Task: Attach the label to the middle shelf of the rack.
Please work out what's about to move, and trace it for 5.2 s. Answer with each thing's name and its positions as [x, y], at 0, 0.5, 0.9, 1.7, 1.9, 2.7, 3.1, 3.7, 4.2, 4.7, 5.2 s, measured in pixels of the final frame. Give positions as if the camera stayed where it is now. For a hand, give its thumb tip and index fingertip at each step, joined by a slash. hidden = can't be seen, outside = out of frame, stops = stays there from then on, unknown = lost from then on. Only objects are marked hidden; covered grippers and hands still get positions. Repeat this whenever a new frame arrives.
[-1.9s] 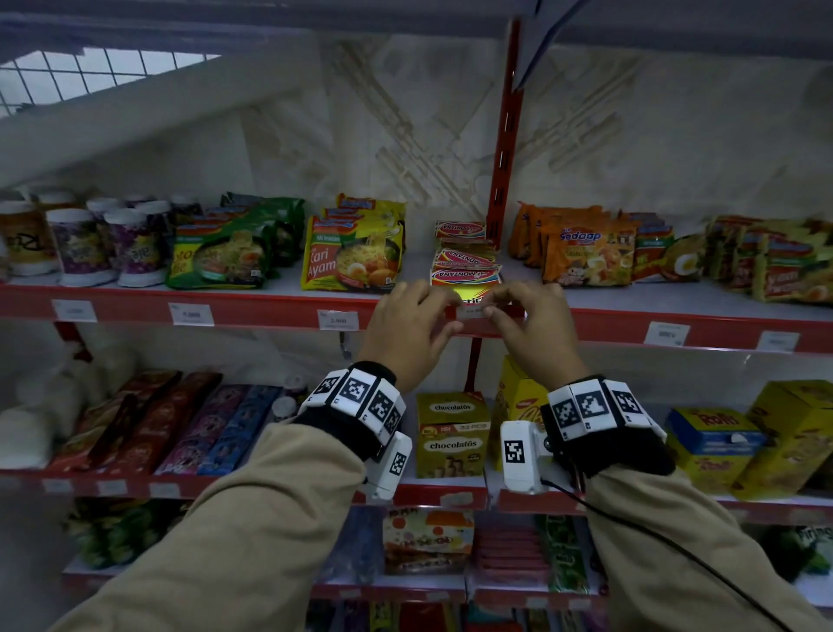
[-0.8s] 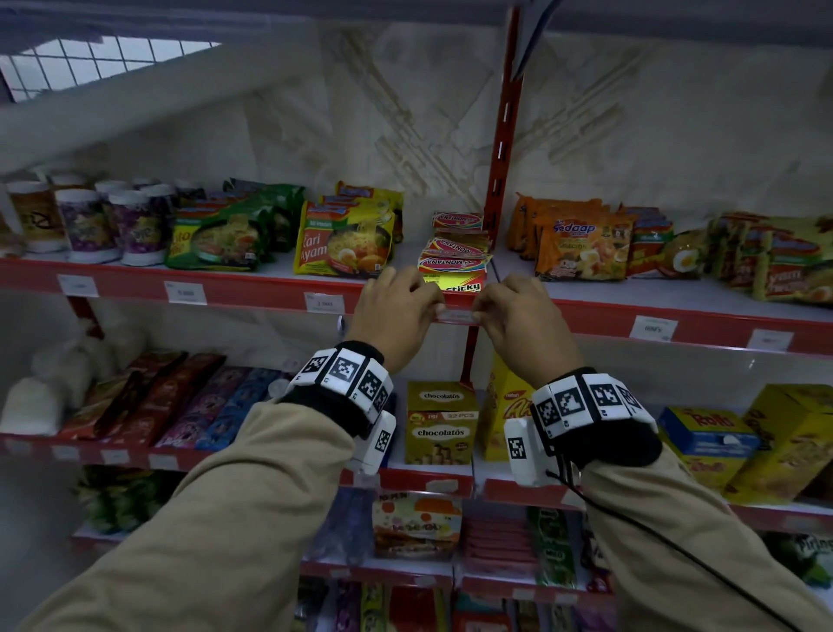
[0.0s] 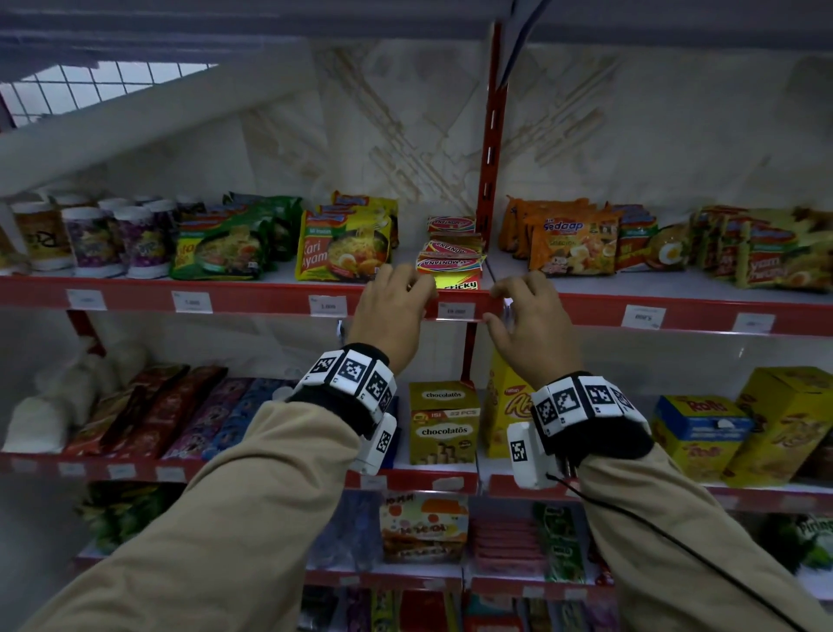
white price label: [643, 317] [643, 317] hidden hidden hidden [632, 318] [636, 314] [631, 303] [629, 288] [610, 296] [603, 315]
left hand: [415, 309]/[423, 294] [519, 335]/[503, 284] [561, 329]/[515, 296] [529, 328]/[521, 299] [569, 330]/[579, 288] [617, 340]/[617, 301] [618, 338]/[615, 310] [630, 305]/[613, 306] [614, 312]/[600, 296] [608, 311]/[602, 285] [600, 309]/[588, 304]
right hand: [486, 316]/[493, 293] [565, 331]/[572, 310] [607, 336]/[612, 318] [590, 323]/[590, 299] [636, 320]/[637, 300] [661, 321]/[647, 304] [651, 311]/[649, 306] [640, 300]/[646, 282] [652, 288]/[659, 284] [640, 291]/[637, 289] [629, 316]/[628, 306]

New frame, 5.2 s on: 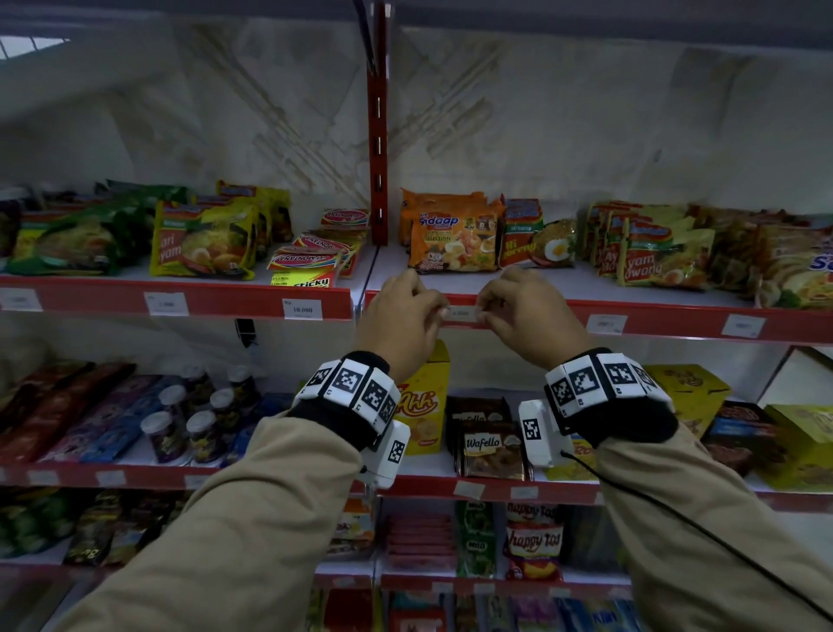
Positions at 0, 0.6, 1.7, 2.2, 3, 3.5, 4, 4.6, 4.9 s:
white price label: [605, 324] [605, 324] [605, 324] [603, 320] [598, 312] [590, 299] [578, 315] [575, 324] [574, 325]
left hand: [443, 308]/[439, 303] [440, 308]/[436, 307] [555, 323]/[560, 292] [576, 331]/[573, 305] [592, 312]/[573, 307] [569, 309]/[564, 297] [567, 312]/[558, 306] stops
right hand: [479, 315]/[480, 305] [480, 315]/[481, 304] [588, 327]/[602, 308] [598, 326]/[602, 313] [614, 303]/[611, 297] [608, 288]/[605, 291] [595, 309]/[592, 305] [600, 318]/[592, 314] [601, 319]/[591, 312]

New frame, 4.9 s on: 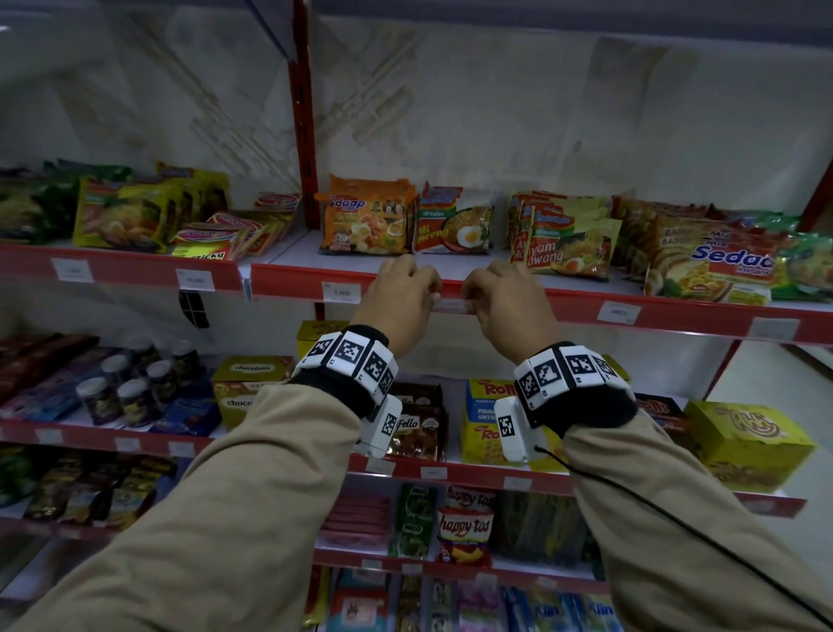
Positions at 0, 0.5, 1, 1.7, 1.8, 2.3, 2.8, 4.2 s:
white price label: [618, 313] [618, 313] [622, 310] [627, 307] [630, 306] [616, 317] [635, 288] [592, 300]
left hand: [435, 289]/[432, 287] [425, 291]/[432, 283] [494, 296]/[491, 274] [588, 320]/[585, 296] [596, 324]/[590, 297] [596, 325]/[591, 306] [595, 316]/[590, 308] [588, 303]/[577, 292]
right hand: [473, 299]/[466, 293] [486, 304]/[489, 294] [563, 312]/[576, 300] [614, 321]/[631, 297] [616, 321]/[635, 295] [629, 317]/[631, 297] [633, 291]/[630, 290] [606, 298]/[601, 293]

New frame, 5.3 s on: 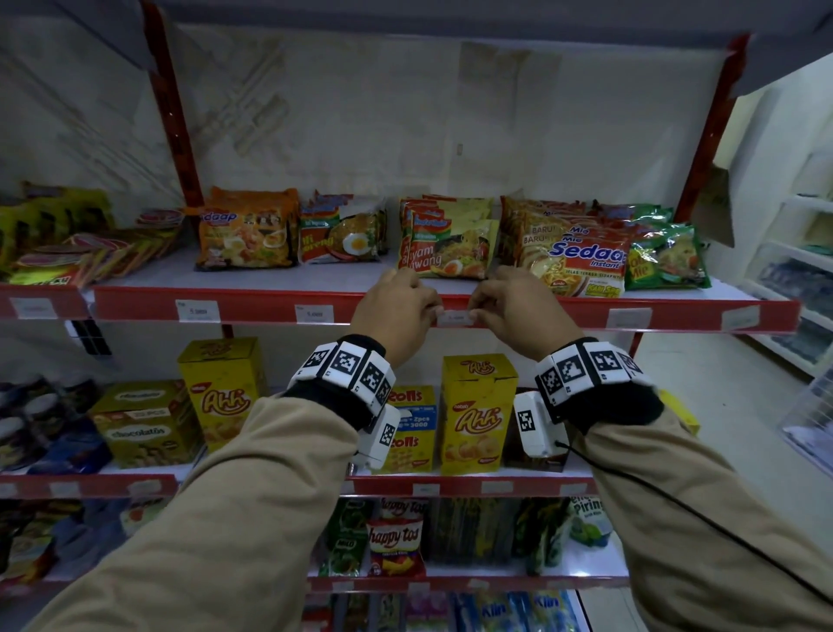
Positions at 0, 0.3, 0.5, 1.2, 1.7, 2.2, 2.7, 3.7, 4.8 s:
white price label: [629, 318] [629, 318] [629, 318] [629, 318] [629, 318] [631, 319] [630, 320] [620, 298] [597, 299]
left hand: [439, 303]/[435, 301] [436, 304]/[432, 301] [433, 305]/[431, 300] [586, 327]/[580, 293] [589, 319]/[594, 303] [598, 335]/[600, 304] [611, 338]/[604, 306] [616, 304]/[590, 313] [586, 305]/[577, 288]
right hand: [470, 314]/[472, 311] [474, 318]/[481, 300] [496, 321]/[503, 305] [634, 325]/[631, 303] [643, 322]/[629, 307] [639, 321]/[632, 306] [635, 322]/[629, 307] [629, 293]/[635, 283] [618, 289]/[613, 288]

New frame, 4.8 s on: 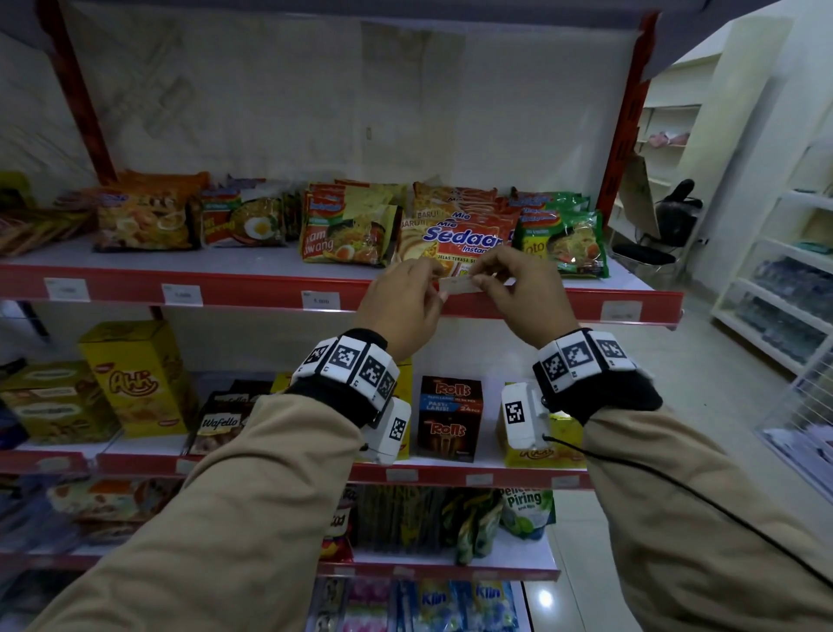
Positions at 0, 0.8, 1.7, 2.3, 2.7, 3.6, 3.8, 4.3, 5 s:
white price label: [459, 285] [457, 306] stops
white price label: [621, 310] [621, 310] [621, 310] [621, 310] [624, 311] [619, 313] [622, 299] [612, 286] [593, 294]
left hand: [443, 291]/[441, 274] [439, 293]/[438, 290] [433, 293]/[432, 287] [540, 306]/[533, 280] [587, 309]/[586, 295] [595, 308]/[587, 296] [596, 306]/[589, 295] [592, 281]/[579, 289] [576, 295]/[571, 286]
right hand: [479, 275]/[473, 273] [476, 302]/[474, 298] [493, 314]/[491, 295] [598, 319]/[614, 299] [627, 319]/[631, 299] [623, 305]/[613, 303] [624, 300]/[625, 297] [616, 286]/[614, 273] [609, 292]/[597, 290]

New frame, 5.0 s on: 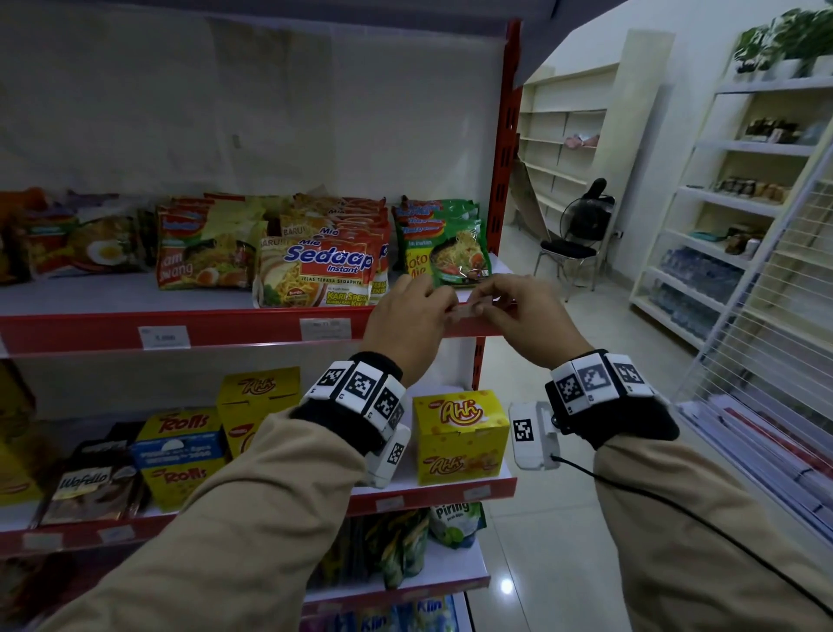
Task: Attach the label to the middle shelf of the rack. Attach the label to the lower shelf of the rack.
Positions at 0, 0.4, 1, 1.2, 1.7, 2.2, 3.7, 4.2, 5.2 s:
white price label: [466, 309] [471, 322] [469, 328] [470, 328] [468, 326] [468, 326] hidden hidden hidden
left hand: [450, 311]/[447, 300] [453, 314]/[445, 311] [452, 313]/[445, 313] [453, 314]/[445, 312] [439, 324]/[434, 316] [436, 409]/[434, 359] [448, 532]/[452, 495] [451, 535]/[454, 497] [452, 503]/[449, 494]
right hand: [482, 305]/[470, 304] [490, 320]/[489, 314] [490, 322]/[487, 314] [492, 324]/[488, 316] [501, 330]/[499, 307] [494, 416]/[497, 392] [491, 514]/[487, 492] [483, 514]/[482, 499] [481, 495]/[473, 492]

